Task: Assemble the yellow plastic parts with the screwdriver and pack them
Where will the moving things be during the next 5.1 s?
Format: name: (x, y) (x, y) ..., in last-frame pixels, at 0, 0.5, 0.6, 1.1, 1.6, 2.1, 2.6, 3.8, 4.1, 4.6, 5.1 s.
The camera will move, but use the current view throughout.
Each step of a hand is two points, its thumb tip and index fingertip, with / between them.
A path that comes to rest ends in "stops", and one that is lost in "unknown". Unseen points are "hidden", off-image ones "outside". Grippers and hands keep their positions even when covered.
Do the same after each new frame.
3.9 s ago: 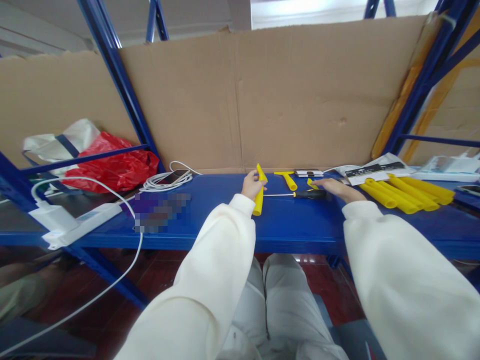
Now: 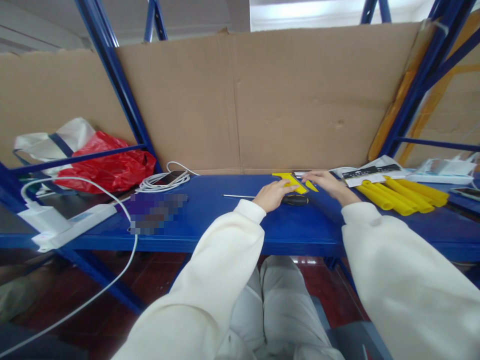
thin metal scraper blade: hidden (315, 176) (322, 177) (329, 184) (328, 185) (327, 185) (326, 183) hidden hidden hidden hidden
right hand: (301, 176)/(300, 181) (313, 176)/(314, 178) (322, 180)/(322, 182) (331, 183)/(336, 181) (322, 183)/(332, 179) (323, 183)/(333, 184) (323, 181)/(332, 182) (311, 186)/(308, 183) (313, 186)/(309, 185) (310, 188)/(307, 189) (308, 189)/(309, 192)

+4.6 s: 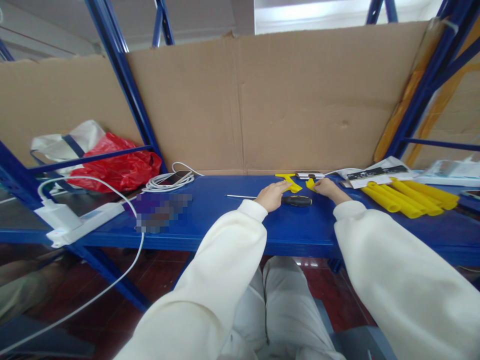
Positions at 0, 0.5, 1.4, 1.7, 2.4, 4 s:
yellow T-shaped scraper handle: (288, 183) (288, 183) (287, 186) (279, 179) (296, 176) hidden
left hand: (278, 194)/(294, 185) (278, 193)/(293, 186) (279, 194)/(291, 185) (271, 187)/(278, 176) (289, 196)/(297, 182) unknown
right hand: (314, 189)/(311, 190) (312, 190)/(313, 193) (308, 181)/(307, 179) (288, 185)/(281, 176) (310, 164)/(306, 161) (306, 170)/(307, 181)

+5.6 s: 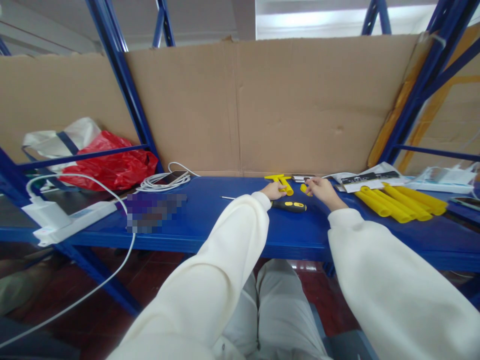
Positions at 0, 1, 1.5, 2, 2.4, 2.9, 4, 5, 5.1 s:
yellow T-shaped scraper with blade: (372, 202) (358, 196) (352, 193) (347, 183) (345, 177) (281, 161) (271, 175) (272, 186) (271, 184)
black and white packaging card: (358, 182) (358, 182) (346, 173) (344, 171) (341, 163) (273, 152) (266, 165) stops
left hand: (284, 194)/(286, 187) (262, 191)/(269, 185) (262, 191)/(270, 186) (261, 191)/(269, 187) (262, 190)/(269, 179) (264, 170)/(250, 151) (265, 171)/(261, 168) (268, 171)/(266, 174) (264, 170)/(264, 173)
right hand: (306, 182)/(302, 186) (349, 197)/(351, 189) (350, 186)/(351, 181) (349, 178)/(351, 171) (346, 174)/(349, 166) (283, 168)/(279, 159) (274, 181)/(267, 172) (266, 177)/(272, 159) (268, 175)/(274, 160)

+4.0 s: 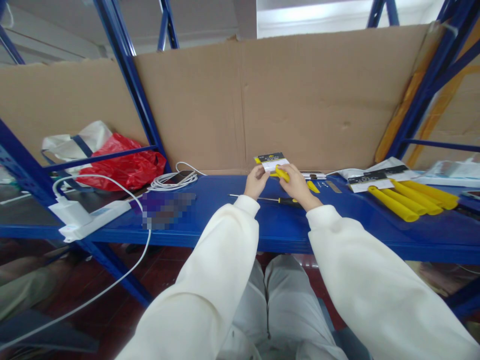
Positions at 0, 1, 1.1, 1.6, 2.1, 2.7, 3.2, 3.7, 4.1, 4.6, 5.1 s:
yellow T-shaped scraper with blade: (279, 172) (279, 182) (279, 180) (270, 177) (272, 179) (250, 172) (248, 173) (248, 175) (252, 180) (255, 181) (255, 187)
black and white packaging card: (273, 162) (272, 164) (270, 164) (268, 166) (270, 172) (267, 173) (267, 174) (269, 175) (281, 169) (285, 174) (279, 172)
left hand: (271, 169)/(267, 166) (274, 168)/(272, 172) (271, 167)/(270, 171) (265, 162)/(262, 167) (254, 158)/(262, 166) (244, 164)/(250, 163) (257, 170)/(249, 168) (260, 173)/(250, 170) (249, 173)/(245, 172) (254, 173)/(249, 172) (259, 178)/(257, 173)
right hand: (280, 178)/(273, 169) (273, 174)/(278, 156) (275, 172)/(280, 158) (274, 165)/(281, 172) (277, 163)/(283, 172) (274, 164)/(282, 174) (274, 164)/(283, 174) (276, 163)/(284, 174) (288, 156)/(295, 167) (296, 172)/(301, 166) (288, 169)/(294, 169)

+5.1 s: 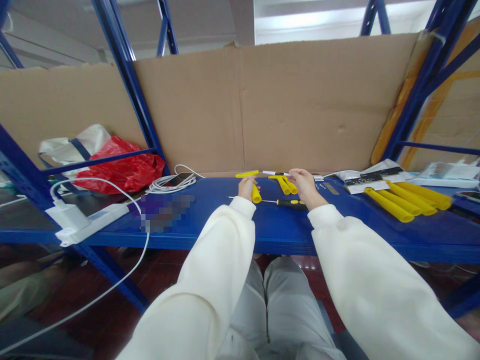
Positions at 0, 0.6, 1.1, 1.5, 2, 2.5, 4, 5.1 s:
yellow T-shaped scraper with blade: (253, 189) (258, 190) (254, 189) (258, 190) (262, 194) (262, 190) (270, 193) (269, 193)
black and white packaging card: (277, 174) (273, 174) (268, 173) (271, 174) (275, 177) (276, 178) (305, 178) hidden
left hand: (257, 180)/(256, 175) (264, 175)/(261, 177) (255, 175)/(254, 174) (266, 177)/(260, 178) (278, 181)/(272, 183) (269, 180)/(266, 179) (277, 185)/(277, 183) (275, 183)/(274, 180)
right hand: (285, 171)/(291, 171) (281, 177)/(285, 174) (273, 181)/(274, 171) (274, 186)/(271, 177) (284, 180)/(279, 177) (285, 180)/(280, 175) (312, 179)/(307, 180) unknown

